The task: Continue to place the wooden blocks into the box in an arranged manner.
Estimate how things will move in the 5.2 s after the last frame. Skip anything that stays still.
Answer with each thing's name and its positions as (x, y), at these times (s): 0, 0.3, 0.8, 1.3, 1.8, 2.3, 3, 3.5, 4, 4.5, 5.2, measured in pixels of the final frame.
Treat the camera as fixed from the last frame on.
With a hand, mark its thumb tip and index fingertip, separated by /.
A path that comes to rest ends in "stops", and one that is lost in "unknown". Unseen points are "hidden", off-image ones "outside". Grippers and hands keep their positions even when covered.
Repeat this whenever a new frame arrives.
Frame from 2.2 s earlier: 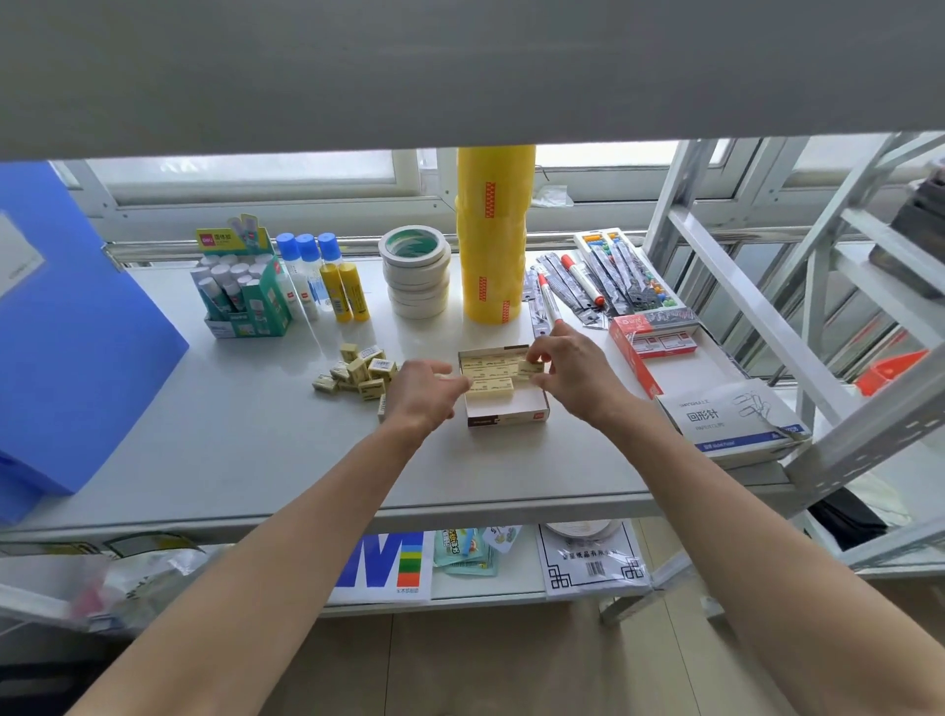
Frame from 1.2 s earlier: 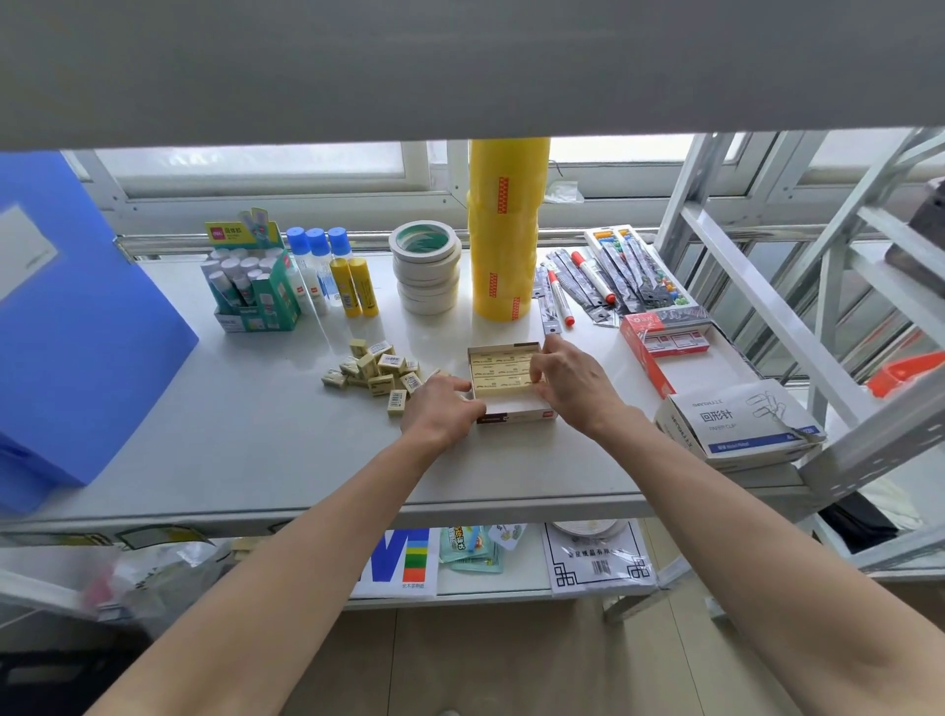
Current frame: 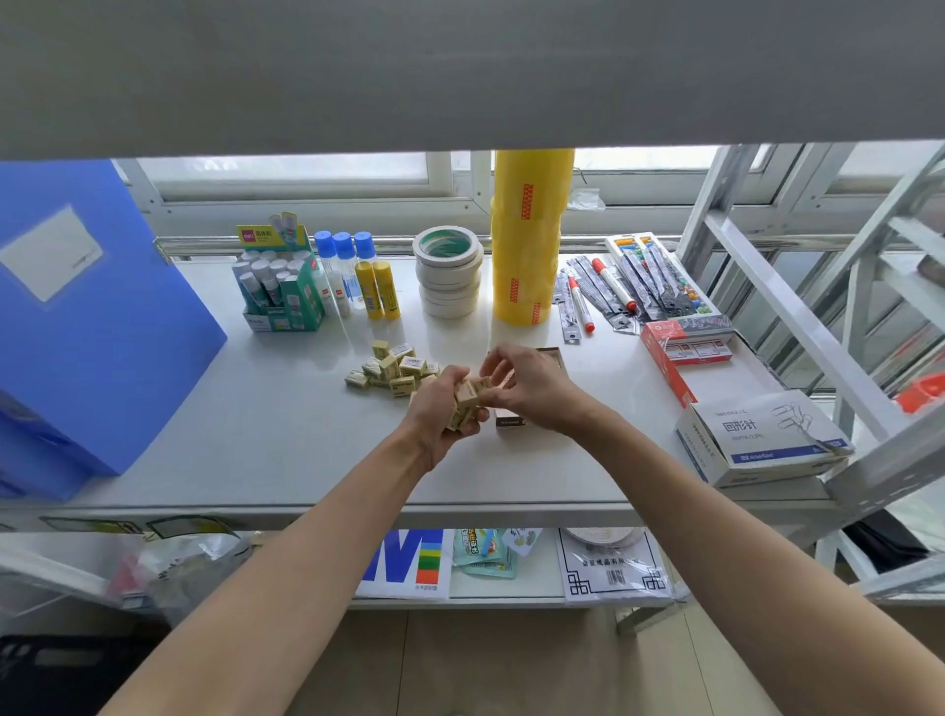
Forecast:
small tan wooden block: (475, 384) (499, 368) (524, 381) (507, 397) stops
small tan wooden block: hidden hidden hidden hidden hidden hidden hidden (474, 392) (497, 371) (509, 370) (513, 379)
left hand: (469, 373)/(487, 386) (487, 373)/(495, 387) (494, 389)/(492, 390) (490, 406)/(495, 403) (487, 410)/(496, 410) (488, 408)/(496, 407) (478, 404)/(486, 399) (475, 363)/(482, 354) (465, 348)/(488, 371) (505, 377)/(504, 387) (508, 366)/(504, 383)
right hand: (476, 393)/(484, 379) (503, 368)/(507, 359) (522, 391)/(524, 375) (521, 406)/(517, 389) (518, 408)/(511, 390) (515, 406)/(508, 402) (514, 394)/(526, 401) (474, 379)/(475, 394) (482, 390)/(485, 369) (526, 372)/(508, 358) (507, 395)/(499, 360)

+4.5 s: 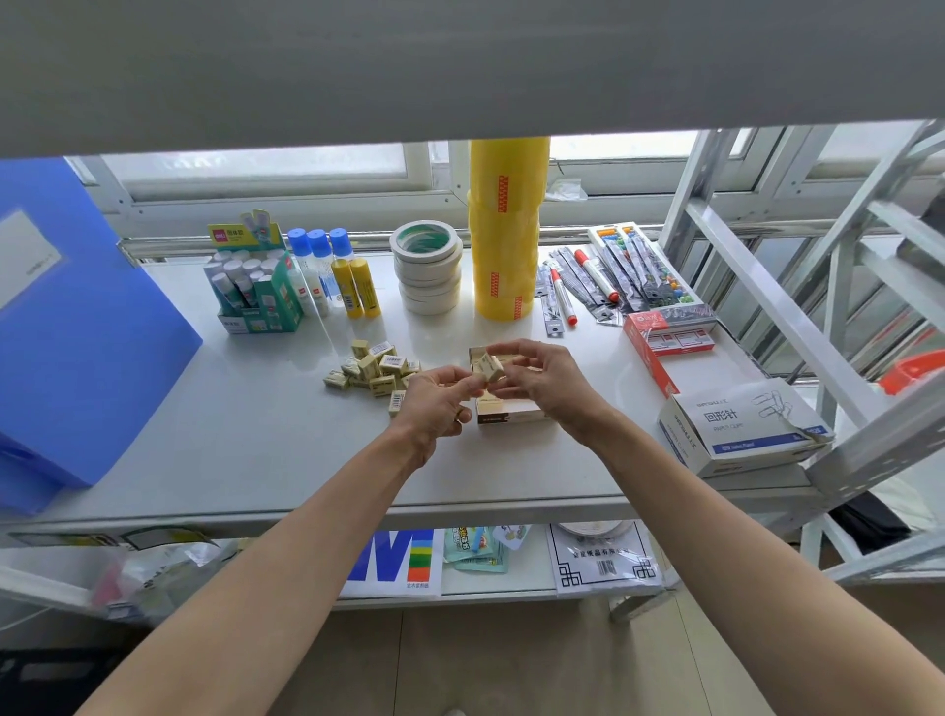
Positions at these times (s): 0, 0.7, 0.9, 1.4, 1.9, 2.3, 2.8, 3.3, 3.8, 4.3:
first handful of wooden blocks: hidden hidden hidden hidden hidden (443, 406) (458, 416) (479, 408) hidden hidden
small tan wooden block: (489, 366) (494, 376) (495, 382) (515, 391) (511, 394) hidden hidden hidden (511, 395) (511, 395)
small tan wooden block: hidden hidden hidden hidden hidden (466, 389) (499, 355) (515, 376) (536, 390) (534, 392)
left hand: (485, 374)/(485, 384) (488, 362)/(485, 380) (493, 361)/(490, 383) (480, 401)/(472, 392) (454, 366)/(465, 382) (452, 351)/(487, 379) (490, 364)/(494, 382) (502, 371)/(503, 383) (483, 397)/(469, 387) (480, 393)/(473, 391)
right hand: (506, 368)/(488, 354) (487, 392)/(479, 356) (496, 398)/(497, 374) (521, 398)/(520, 383) (518, 391)/(518, 393) (466, 372)/(466, 371) (493, 355)/(484, 344) (515, 390)/(513, 369) (544, 393)/(536, 385) (552, 390)/(541, 396)

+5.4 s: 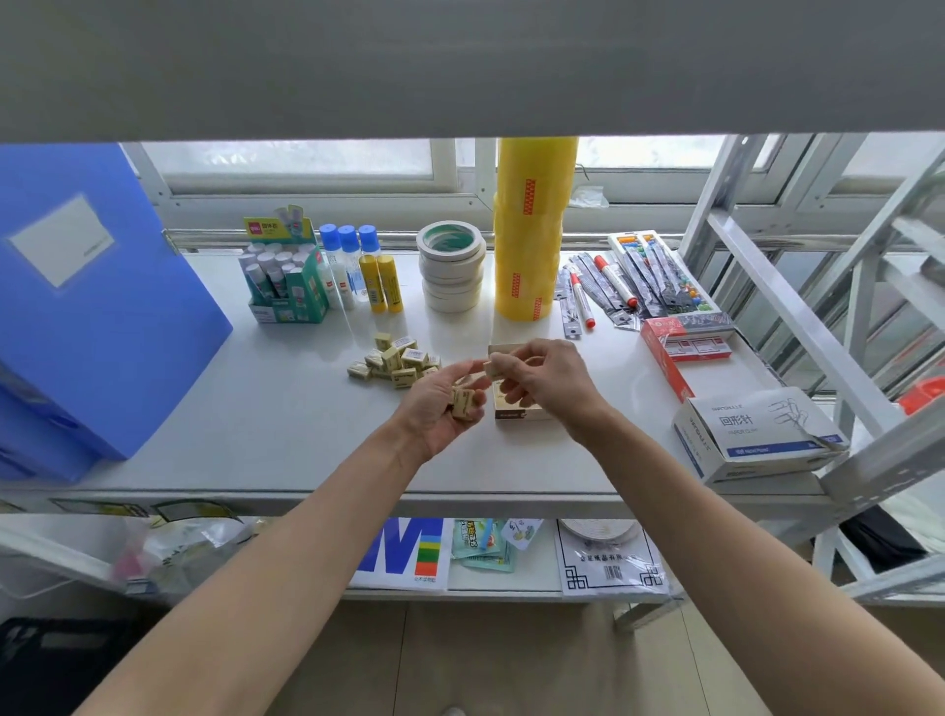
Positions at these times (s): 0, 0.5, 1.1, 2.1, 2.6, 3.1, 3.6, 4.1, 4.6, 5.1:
first handful of wooden blocks: (462, 402) (474, 408) hidden hidden hidden hidden (463, 431) (458, 389) hidden hidden
small tan wooden block: (493, 365) (506, 384) (507, 401) stops
small tan wooden block: hidden hidden hidden hidden hidden hidden hidden (474, 388) (519, 376) (541, 390)
left hand: (476, 363)/(487, 369) (499, 378)/(498, 384) (496, 405)/(492, 395) (495, 407)/(491, 400) (495, 404)/(491, 398) (496, 403)/(492, 396) (473, 373)/(492, 403) (449, 346)/(497, 367) (511, 373)/(519, 390) (494, 395)/(486, 389)
right hand: (494, 358)/(504, 369) (508, 396)/(510, 378) (520, 401)/(527, 394) (519, 391)/(520, 394) (513, 397)/(511, 398) (507, 399)/(512, 397) (514, 379)/(520, 388) (468, 407)/(460, 373) (498, 387)/(504, 364) (540, 397)/(545, 384)

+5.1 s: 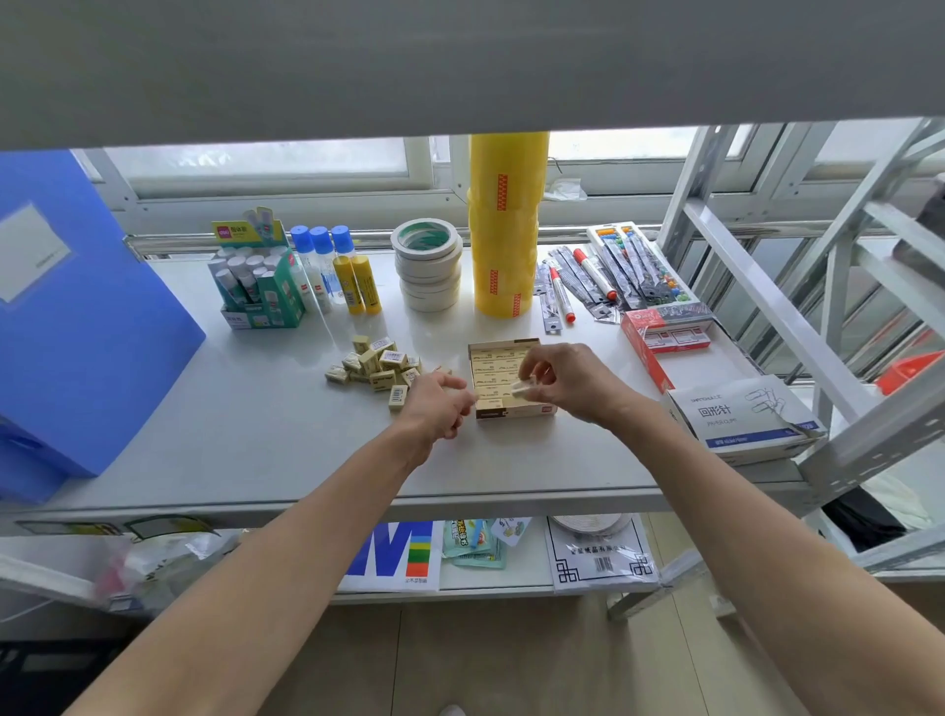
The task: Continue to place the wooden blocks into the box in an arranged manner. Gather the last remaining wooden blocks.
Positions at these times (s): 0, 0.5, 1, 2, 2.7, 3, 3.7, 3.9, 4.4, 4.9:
small tan wooden block: hidden hidden hidden (483, 368) (525, 375) (544, 390) (535, 398) stops
left hand: (474, 395)/(466, 389) (480, 407)/(474, 398) (453, 372)/(464, 388) (468, 336)/(500, 358) (518, 359)/(514, 367) (468, 371)/(466, 368) (475, 394)/(468, 384) (475, 395)/(468, 385) (415, 374)/(408, 358) (401, 403)/(365, 355)
right hand: (520, 395)/(525, 382) (519, 397)/(511, 395) (537, 395)/(516, 406) (478, 371)/(475, 345) (523, 387)/(529, 370) (539, 396)/(543, 381) (552, 391)/(538, 401) (547, 392)/(535, 404) (493, 369)/(470, 366) (402, 381)/(417, 350)

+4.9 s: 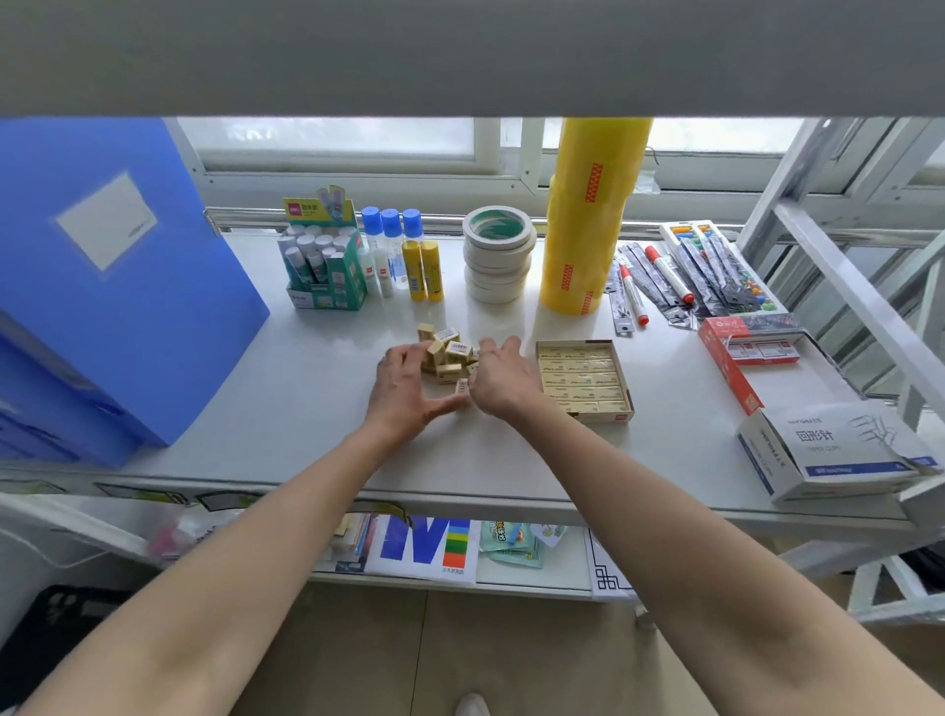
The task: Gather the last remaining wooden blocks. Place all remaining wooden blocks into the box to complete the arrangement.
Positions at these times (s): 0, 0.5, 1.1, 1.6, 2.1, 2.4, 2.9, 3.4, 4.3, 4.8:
second handful of wooden blocks: (449, 369) (449, 386) (450, 398) (458, 390) (404, 381) (438, 382) (473, 386) (508, 398) (508, 401) (516, 406)
small tan wooden block: hidden hidden hidden hidden (453, 352) (447, 359) (537, 352) (551, 360) (550, 369) (557, 378)
left hand: (466, 398)/(429, 345) (468, 407)/(445, 368) (470, 412)/(463, 375) (454, 387)/(444, 378) (391, 358)/(422, 356) (429, 338)/(466, 335) (475, 341)/(490, 353) (536, 356)/(533, 373) (545, 367)/(543, 376) (548, 375)/(545, 388)
right hand: (470, 375)/(484, 344) (466, 380)/(462, 370) (468, 392)/(472, 372) (453, 403)/(465, 373) (450, 353)/(462, 349) (441, 373)/(447, 342) (550, 330)/(522, 347) (548, 365)/(551, 339) (552, 369)/(561, 360) (562, 393)/(564, 374)

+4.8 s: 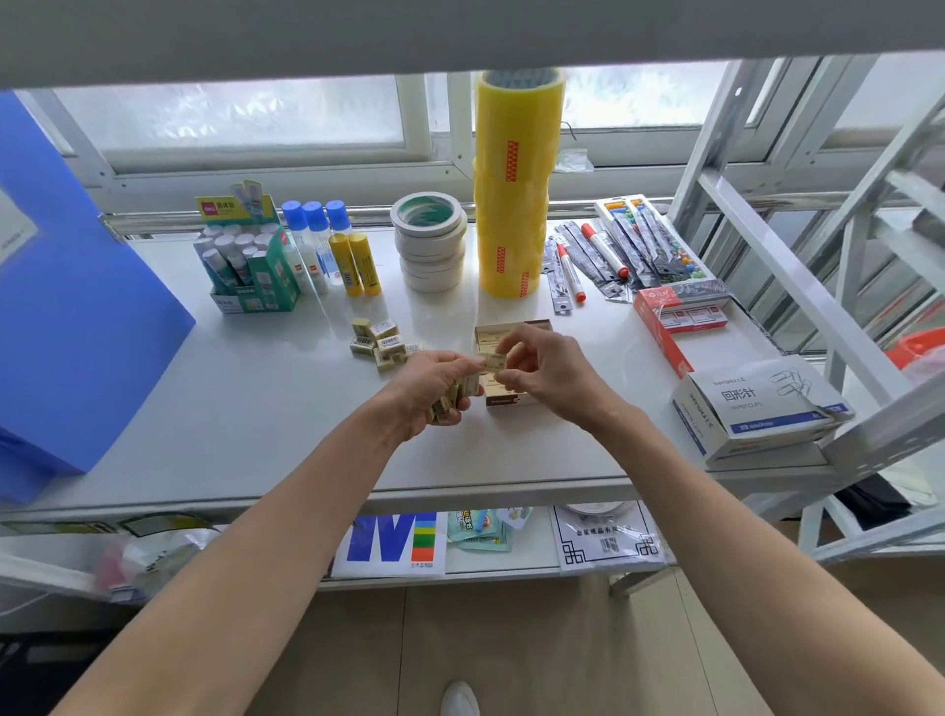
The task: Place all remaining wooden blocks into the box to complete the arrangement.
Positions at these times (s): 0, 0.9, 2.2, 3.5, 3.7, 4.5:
second handful of wooden blocks: (455, 394) hidden (459, 386) (482, 386) (480, 386) hidden
small tan wooden block: (493, 362) (491, 338) hidden (491, 333) stops
small tan wooden block: hidden hidden (484, 364) (540, 338) (532, 342) (538, 336)
left hand: (483, 360)/(483, 373) (485, 357)/(475, 353) (492, 348)/(509, 357) (508, 343)/(512, 363) (509, 343)/(519, 358) (489, 348)/(482, 347)
right hand: (499, 377)/(499, 357) (503, 342)/(497, 334) (488, 351)/(478, 353) (528, 347)/(535, 333) (530, 361)/(527, 341) (534, 343)/(537, 329)

